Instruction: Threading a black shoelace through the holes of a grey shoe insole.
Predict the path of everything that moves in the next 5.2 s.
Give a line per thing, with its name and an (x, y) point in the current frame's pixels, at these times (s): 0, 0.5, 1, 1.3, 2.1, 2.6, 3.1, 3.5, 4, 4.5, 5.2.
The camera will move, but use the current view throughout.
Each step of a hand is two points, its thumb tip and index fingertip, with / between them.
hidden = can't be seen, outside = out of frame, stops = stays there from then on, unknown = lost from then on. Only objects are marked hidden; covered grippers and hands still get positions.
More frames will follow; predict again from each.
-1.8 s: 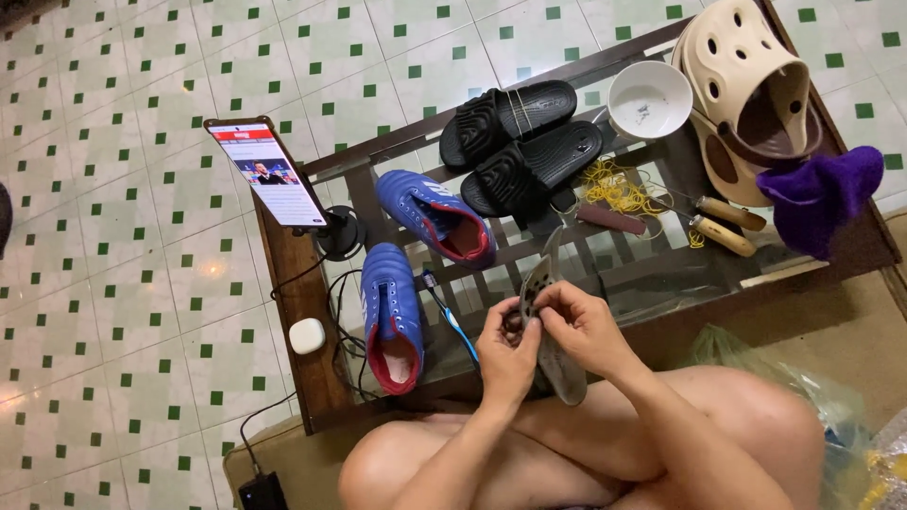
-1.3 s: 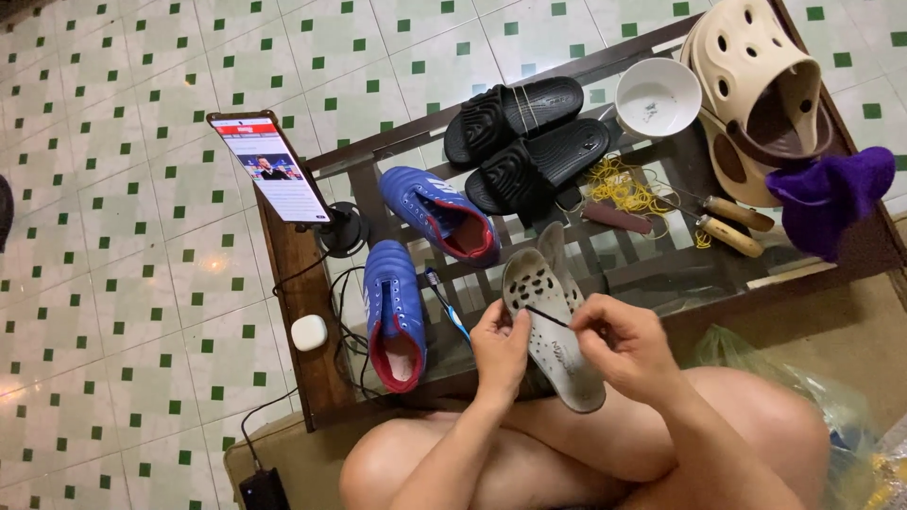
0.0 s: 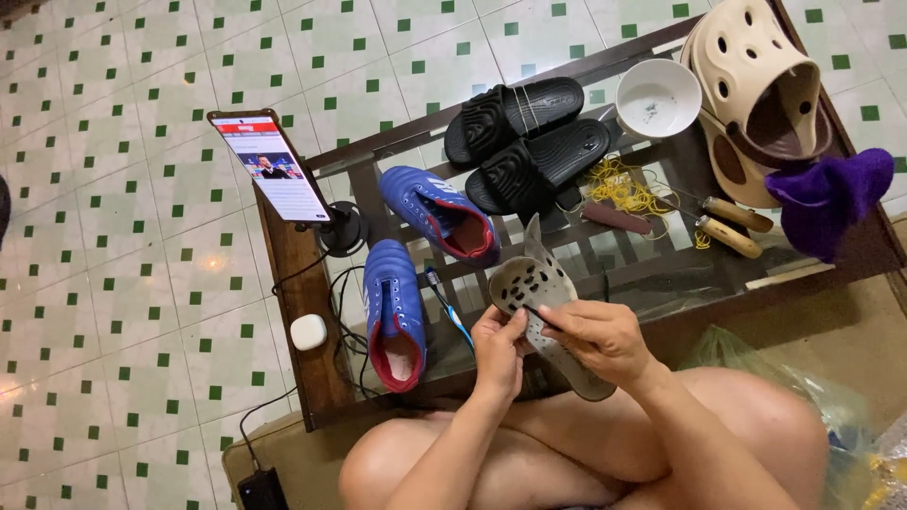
pair of grey perforated insoles: (546, 312) (539, 303) (541, 296) (561, 297) (552, 326) (545, 333) (540, 329) stops
black shoelace: (536, 313) (531, 308) (540, 306) (548, 286) (541, 311) (533, 303) (564, 287) (561, 293) (561, 297) (558, 300) (557, 292)
left hand: (520, 311)/(519, 301) (519, 312)/(517, 298) (527, 314)/(531, 303) (534, 323)/(546, 303) (527, 315)/(529, 302) (521, 320)/(521, 306) (526, 314)/(522, 307) (524, 311)/(520, 305) (533, 309)/(523, 307) (529, 308)/(525, 310) (530, 307)/(522, 301)
right hand: (547, 329)/(540, 317) (546, 312)/(541, 318) (546, 309)/(548, 317) (551, 308)/(552, 322) (552, 308)/(558, 317) (549, 292)/(559, 310) (599, 275)/(603, 281) (555, 299)/(547, 304) (548, 304)/(554, 300) (549, 307)/(554, 300) (563, 299)/(558, 276)

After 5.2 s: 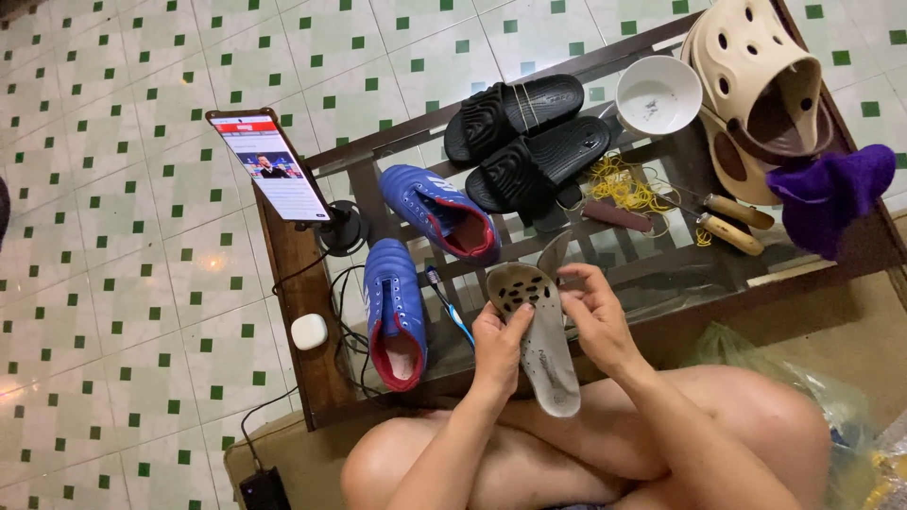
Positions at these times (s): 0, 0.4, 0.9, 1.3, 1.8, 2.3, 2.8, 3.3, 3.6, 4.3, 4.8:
pair of grey perforated insoles: (539, 324) (541, 329) (536, 319) (532, 316) (532, 314) (552, 305) (548, 309) (539, 326) (537, 326) (533, 327) (529, 326)
black shoelace: (557, 290) (534, 298) (535, 305) (532, 298) (537, 298) (542, 287) (540, 288) (543, 303) (544, 302) (552, 288) (546, 292)
left hand: (530, 306)/(522, 300) (534, 306)/(531, 307) (524, 300)/(519, 296) (518, 300)/(511, 298) (522, 296)/(512, 297) (546, 321)/(535, 309) (541, 307)/(531, 309) (531, 299)/(520, 304) (530, 300)/(521, 298) (525, 301)/(514, 297) (522, 308)/(511, 295)
right hand: (563, 298)/(558, 275) (542, 309)/(532, 303) (545, 323)/(539, 339) (548, 306)/(536, 302) (546, 303)/(541, 298) (562, 311)/(564, 285) (550, 303)/(559, 295) (551, 298)/(553, 311) (557, 299)/(549, 305) (579, 279)/(582, 284) (548, 305)/(538, 297)

